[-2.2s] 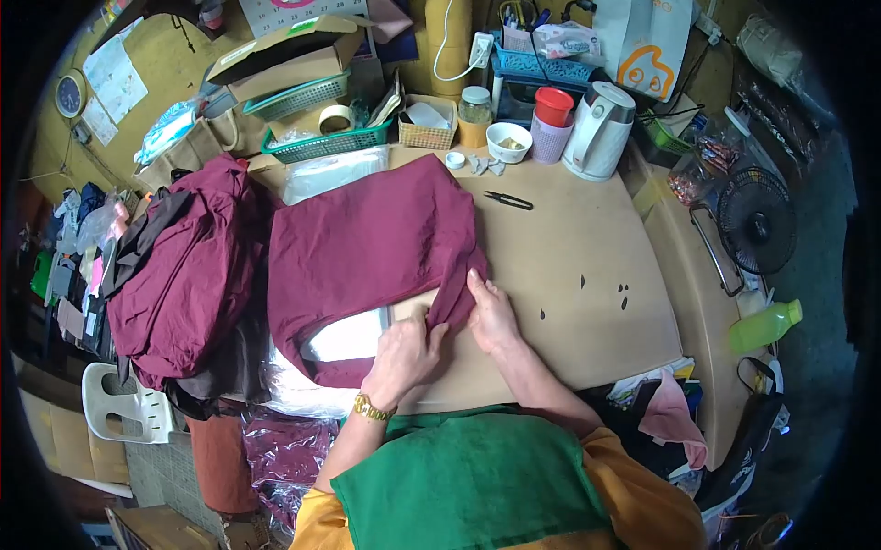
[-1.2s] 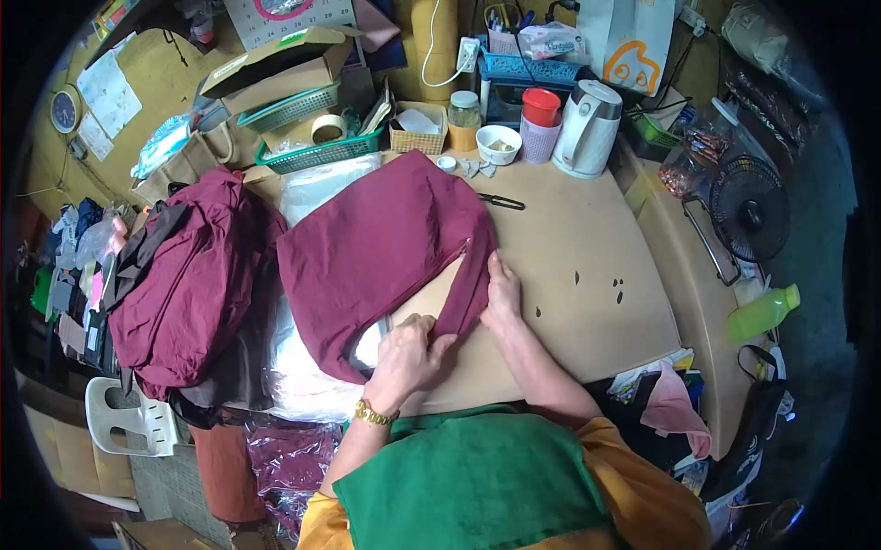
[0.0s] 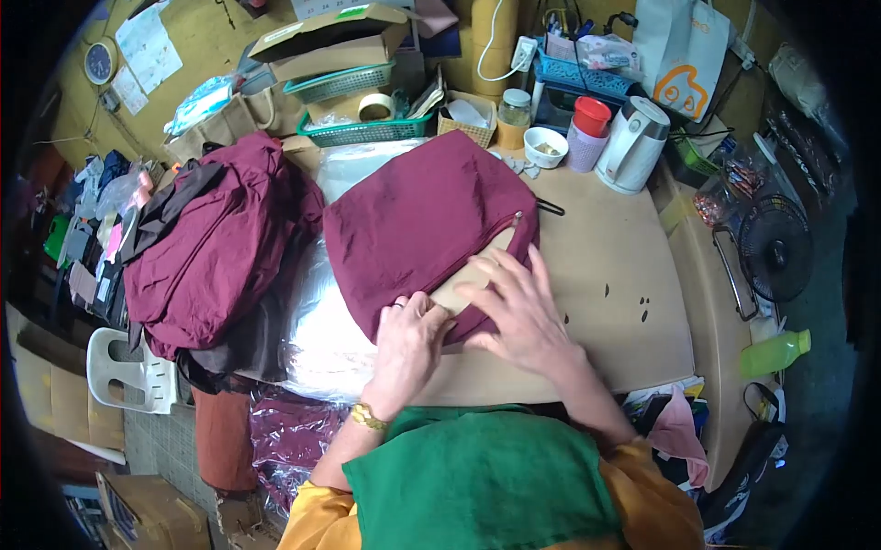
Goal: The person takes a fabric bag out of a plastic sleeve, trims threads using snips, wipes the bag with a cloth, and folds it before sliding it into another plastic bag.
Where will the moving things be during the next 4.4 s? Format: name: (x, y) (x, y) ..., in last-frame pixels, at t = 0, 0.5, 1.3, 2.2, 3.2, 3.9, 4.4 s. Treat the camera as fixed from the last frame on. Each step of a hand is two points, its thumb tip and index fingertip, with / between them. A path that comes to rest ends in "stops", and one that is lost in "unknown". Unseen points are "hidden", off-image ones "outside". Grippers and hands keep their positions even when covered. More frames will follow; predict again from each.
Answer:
maroon fabric shoulder bag: (420, 223) (411, 227) (456, 289) (466, 284) (463, 262) (469, 288) (473, 202)
left hand: (444, 324)/(444, 321) (362, 313)/(376, 303) (368, 242)/(362, 232) (433, 290)/(422, 246) (412, 349)/(396, 340) (383, 247)/(384, 248) (358, 281)/(342, 266)
right hand: (471, 313)/(486, 301) (462, 325)/(473, 329) (544, 209)/(541, 204) (525, 254)/(542, 219) (525, 351)/(542, 340) (546, 226)/(544, 215) (628, 234)/(630, 222)

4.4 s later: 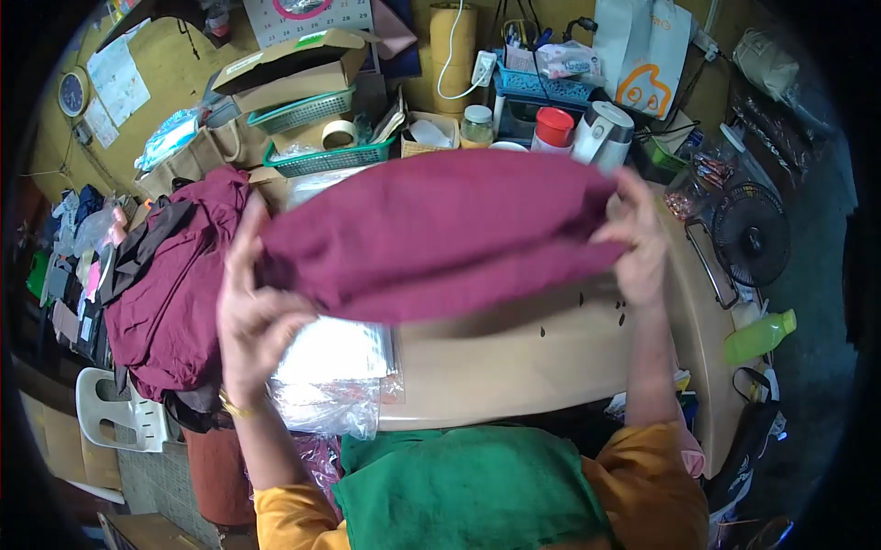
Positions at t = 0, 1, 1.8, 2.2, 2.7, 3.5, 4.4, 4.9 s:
maroon fabric shoulder bag: (434, 234) (421, 308) (401, 322) (417, 328) (417, 332) (448, 321) (435, 316) (430, 317)
left hand: (328, 322)/(311, 308) (366, 374)/(316, 352) (353, 357)/(350, 353) (352, 356)/(347, 356) (377, 343)/(350, 320) (539, 356)/(531, 316) (346, 371)/(345, 358) (325, 359)/(320, 361)
right hand: (596, 246)/(597, 235) (359, 350)/(368, 335) (408, 371)/(400, 333) (433, 355)/(452, 337) (504, 335)/(507, 327) (536, 358)/(571, 298) (544, 345)/(542, 351) (471, 337)/(476, 297)

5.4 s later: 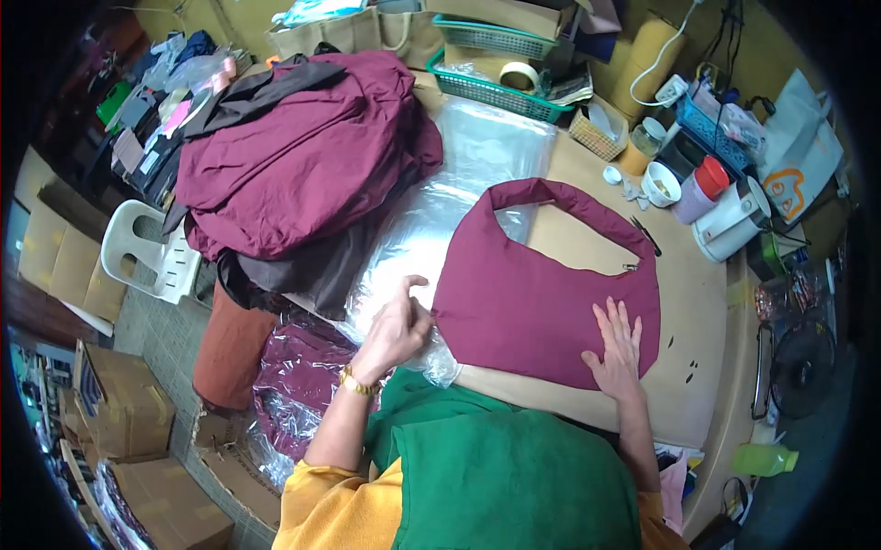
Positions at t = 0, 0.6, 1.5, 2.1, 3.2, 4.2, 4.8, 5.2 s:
maroon fabric shoulder bag: (544, 305) (550, 309) (558, 318) (556, 322) stops
small white wiping cloth: (635, 194) (635, 194) (627, 189) (611, 186) (556, 276) (581, 291) (556, 284) (576, 281)
left hand: (437, 328)/(427, 278) (507, 322)/(512, 279) (563, 355)/(568, 309) (566, 365)/(575, 316) (571, 372)/(570, 316) stops
right hand: (579, 352)/(599, 308) (582, 350)/(615, 305) (636, 189)/(634, 186) (617, 184)/(614, 187) (561, 291)/(560, 291) (585, 301)/(584, 297) (565, 295)/(564, 290) (578, 305)/(574, 303)

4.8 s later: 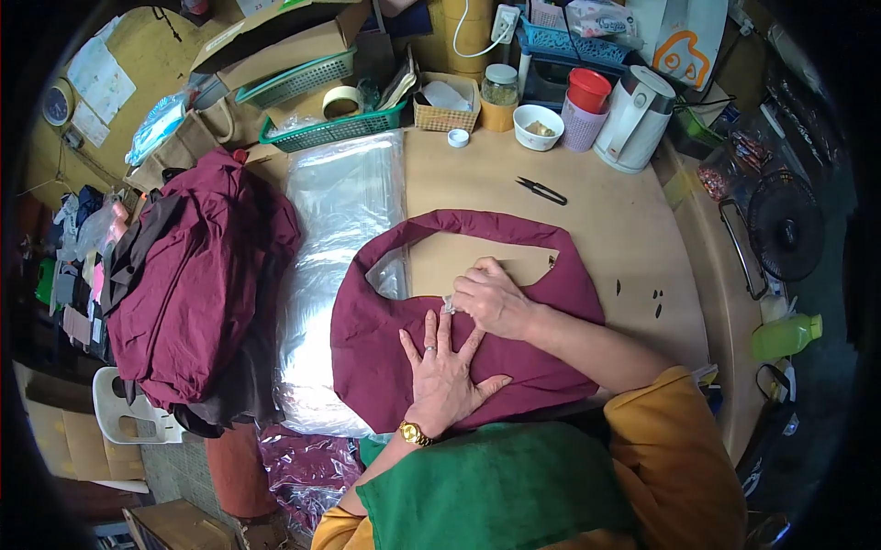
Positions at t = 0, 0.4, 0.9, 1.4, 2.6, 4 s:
maroon fabric shoulder bag: (465, 349) (466, 347) (466, 345) (469, 347) (475, 358) (475, 365)
small white wiping cloth: (449, 302) (467, 290) (502, 281) (469, 292) (503, 262) (470, 326)
right hand: (464, 308)/(460, 304) (481, 313)/(475, 313) (506, 284)/(505, 287) (484, 289)/(479, 292) (504, 260)/(503, 259) (485, 328)/(488, 327)

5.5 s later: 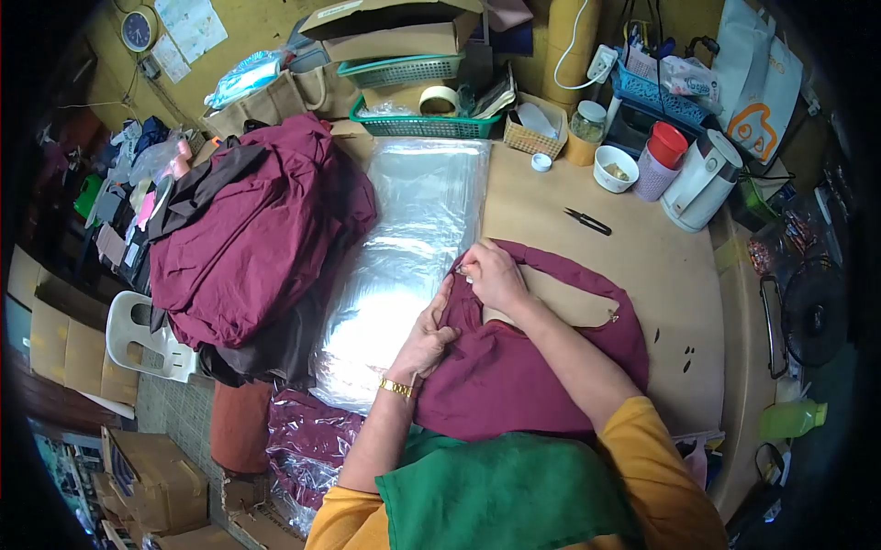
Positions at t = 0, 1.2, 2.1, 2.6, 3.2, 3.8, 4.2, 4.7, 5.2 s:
maroon fabric shoulder bag: (523, 374) (538, 375) (515, 373) (500, 376) (494, 375) (495, 377) (505, 355) (515, 347) (522, 348)
small white wiping cloth: (467, 274) (473, 318) (573, 263) (557, 250) (558, 301) (547, 264) (566, 184) stops
left hand: (455, 337)/(447, 279) (460, 326)/(446, 280) (584, 337)/(593, 311) (543, 342)/(554, 312) (542, 345)/(554, 314) (543, 346)/(554, 313) (569, 311)/(571, 283) (450, 234)/(446, 231) (467, 357)/(467, 314)
right hand: (465, 263)/(469, 263) (478, 319)/(482, 325) (582, 268)/(583, 266) (561, 241)/(567, 239) (565, 298)/(568, 301) (555, 263)/(555, 263) (584, 192)/(591, 185) (554, 347)/(570, 304) (576, 341)/(586, 303)

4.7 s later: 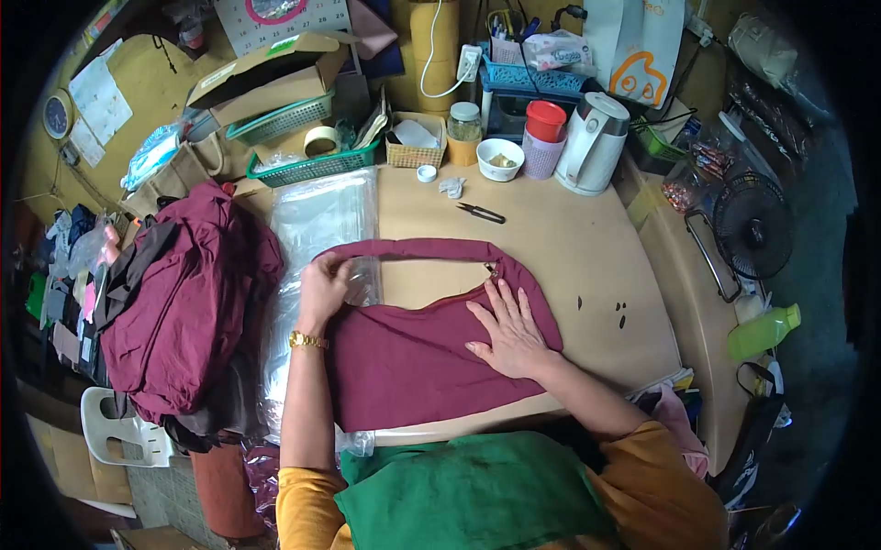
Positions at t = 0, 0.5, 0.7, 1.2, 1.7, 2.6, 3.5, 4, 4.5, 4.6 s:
left hand: (346, 264)/(344, 262) (390, 372)/(378, 333) (441, 324)/(442, 310) (450, 328)/(454, 303) (453, 332)/(452, 302) (452, 331)/(452, 303) (477, 391)/(464, 331) (346, 425)/(347, 417) (349, 415)/(354, 409) (339, 414)/(344, 416)
right hand: (472, 342)/(475, 298) (491, 331)/(490, 293) (487, 280)/(487, 276) (476, 281)/(476, 278) (491, 242)/(493, 247) (467, 264)/(469, 265) (560, 307)/(565, 286) (553, 385)/(553, 385) (546, 374)/(547, 376) (550, 372)/(552, 375)

